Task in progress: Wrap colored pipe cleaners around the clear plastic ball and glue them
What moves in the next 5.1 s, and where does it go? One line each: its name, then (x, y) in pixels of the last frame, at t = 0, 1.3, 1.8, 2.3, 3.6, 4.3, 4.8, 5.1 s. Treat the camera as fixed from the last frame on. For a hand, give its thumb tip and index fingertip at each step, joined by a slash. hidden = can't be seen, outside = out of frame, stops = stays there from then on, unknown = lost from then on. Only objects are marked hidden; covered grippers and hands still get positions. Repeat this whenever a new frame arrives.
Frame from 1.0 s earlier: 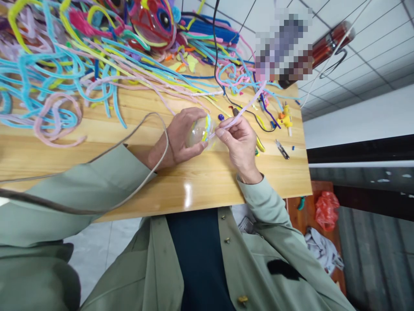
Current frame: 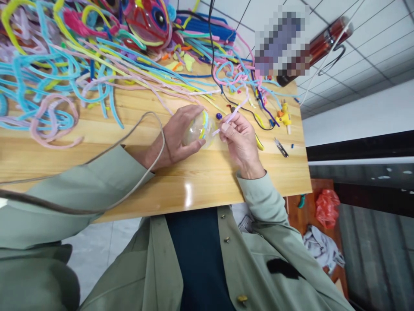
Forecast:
light purple pipe cleaner: (242, 103) (303, 119) (255, 97) (254, 106) (250, 105) (258, 110) (265, 107) (271, 110)
left hand: (203, 143)/(207, 109) (210, 141)/(202, 140) (210, 147)/(204, 114) (204, 142)/(205, 118) (202, 139)/(203, 121) stops
right hand: (220, 124)/(222, 123) (218, 134)/(222, 134) (221, 126)/(223, 124) (218, 125)/(219, 123) (205, 135)/(213, 129) (209, 132)/(213, 129) stops

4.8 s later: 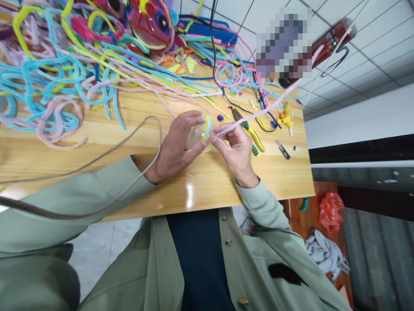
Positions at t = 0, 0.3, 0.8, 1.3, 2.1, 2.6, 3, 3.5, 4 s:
light purple pipe cleaner: (267, 110) (273, 112) (248, 104) (216, 99) (214, 102) (214, 101) (218, 102) (223, 105) (218, 103)
left hand: (206, 141)/(206, 123) (204, 142)/(205, 123) (205, 143)/(206, 124) (205, 144)/(206, 123) (206, 146)/(206, 123) (204, 146)/(207, 124) (206, 144)/(204, 124) (203, 145)/(203, 124) (199, 135)/(200, 123)
right hand: (207, 136)/(212, 132) (210, 135)/(212, 132) (205, 133)/(210, 127) (207, 130)/(209, 121) (204, 132)/(206, 121) (203, 133)/(203, 117) (202, 134)/(205, 123) stops

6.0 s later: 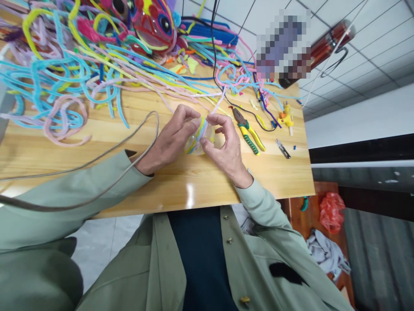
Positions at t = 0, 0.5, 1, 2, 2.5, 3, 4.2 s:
clear plastic ball with yellow and blue bands: (199, 136) (201, 135) (200, 132) (200, 139) (199, 140) (199, 142) (202, 145)
light purple pipe cleaner: (218, 103) (218, 102) (216, 102) (214, 108) (217, 111) (222, 116) (222, 115)
left hand: (201, 121)/(197, 121) (202, 134)/(200, 117) (205, 139)/(201, 117) (204, 148)/(204, 127) (204, 150)/(205, 129) (204, 153)/(204, 132) (202, 156)/(209, 139)
right hand: (195, 140)/(204, 118) (198, 141)/(205, 119) (198, 147)/(202, 122) (195, 162)/(205, 126) (213, 138)/(216, 122) (215, 129)/(221, 124) (221, 110)/(223, 110)

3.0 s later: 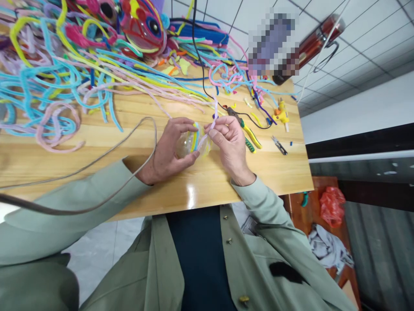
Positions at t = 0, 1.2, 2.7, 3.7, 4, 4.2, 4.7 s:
light purple pipe cleaner: (215, 116) (216, 115) (225, 111) (218, 106) (219, 99) (217, 101) (236, 112)
right hand: (208, 129)/(215, 124) (214, 109)/(216, 110) (206, 135)/(202, 138) (205, 133)/(201, 140) (207, 135)/(203, 139) (208, 133)/(204, 133) (207, 133)/(211, 132)

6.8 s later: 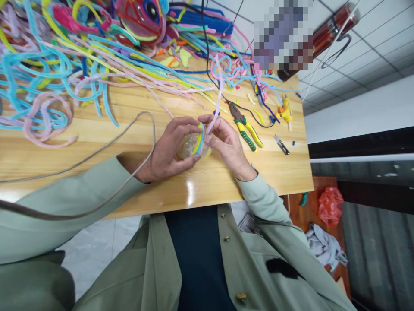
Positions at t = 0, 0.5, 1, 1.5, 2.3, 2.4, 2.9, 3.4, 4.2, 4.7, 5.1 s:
clear plastic ball with yellow and blue bands: (196, 143) (196, 141) (195, 141) (196, 142) (193, 129) (193, 129) (195, 132) stops
light purple pipe cleaner: (219, 99) (212, 104) (210, 103) (212, 92) (206, 77) (201, 91) (216, 87) (217, 77) (212, 88) (211, 85) (204, 88)
left hand: (200, 158)/(204, 133) (199, 156)/(207, 121) (201, 158)/(205, 124) (200, 157)/(201, 126) (199, 144)/(200, 115) (200, 144)/(201, 116) (200, 147)/(204, 120) (197, 145)/(199, 118) (199, 146)/(201, 119) (197, 148)/(197, 113) (199, 142)/(195, 113)
right hand: (201, 137)/(205, 135) (197, 140)/(204, 131) (197, 144)/(202, 129) (202, 138)/(203, 134) (200, 122)/(199, 120) (201, 124)/(199, 122) (201, 125)/(201, 125) (198, 124)/(199, 119) (196, 124)/(199, 118) (196, 124)/(200, 116) (193, 129)/(198, 119)

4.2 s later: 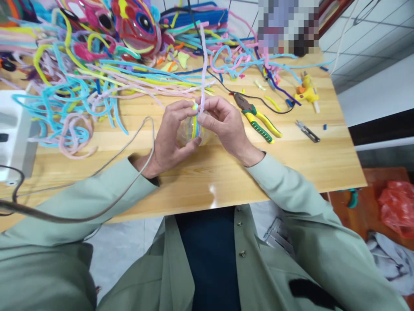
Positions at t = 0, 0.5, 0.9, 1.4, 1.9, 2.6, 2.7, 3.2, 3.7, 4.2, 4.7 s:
light purple pipe cleaner: (204, 76) (203, 73) (196, 77) (216, 75) (215, 75) (217, 77) (218, 78) (219, 75) (211, 81) (213, 83) (213, 86)
left hand: (201, 142)/(198, 113) (200, 144)/(194, 107) (200, 137)/(193, 109) (203, 146)/(196, 112) (203, 150)/(196, 111) (200, 152)/(195, 108) (200, 153)/(195, 108) (202, 154)/(195, 108) (203, 144)/(196, 114) (206, 149)/(199, 117) (206, 149)/(200, 117)
right hand: (192, 118)/(198, 113) (192, 117)/(199, 111) (191, 123)/(196, 113) (196, 116)/(201, 114) (196, 116)/(203, 113) (198, 114)/(204, 111) (198, 115)/(204, 112) (195, 117)/(205, 113) (192, 123)/(201, 121) (200, 119)/(204, 119) (198, 121)/(204, 120)

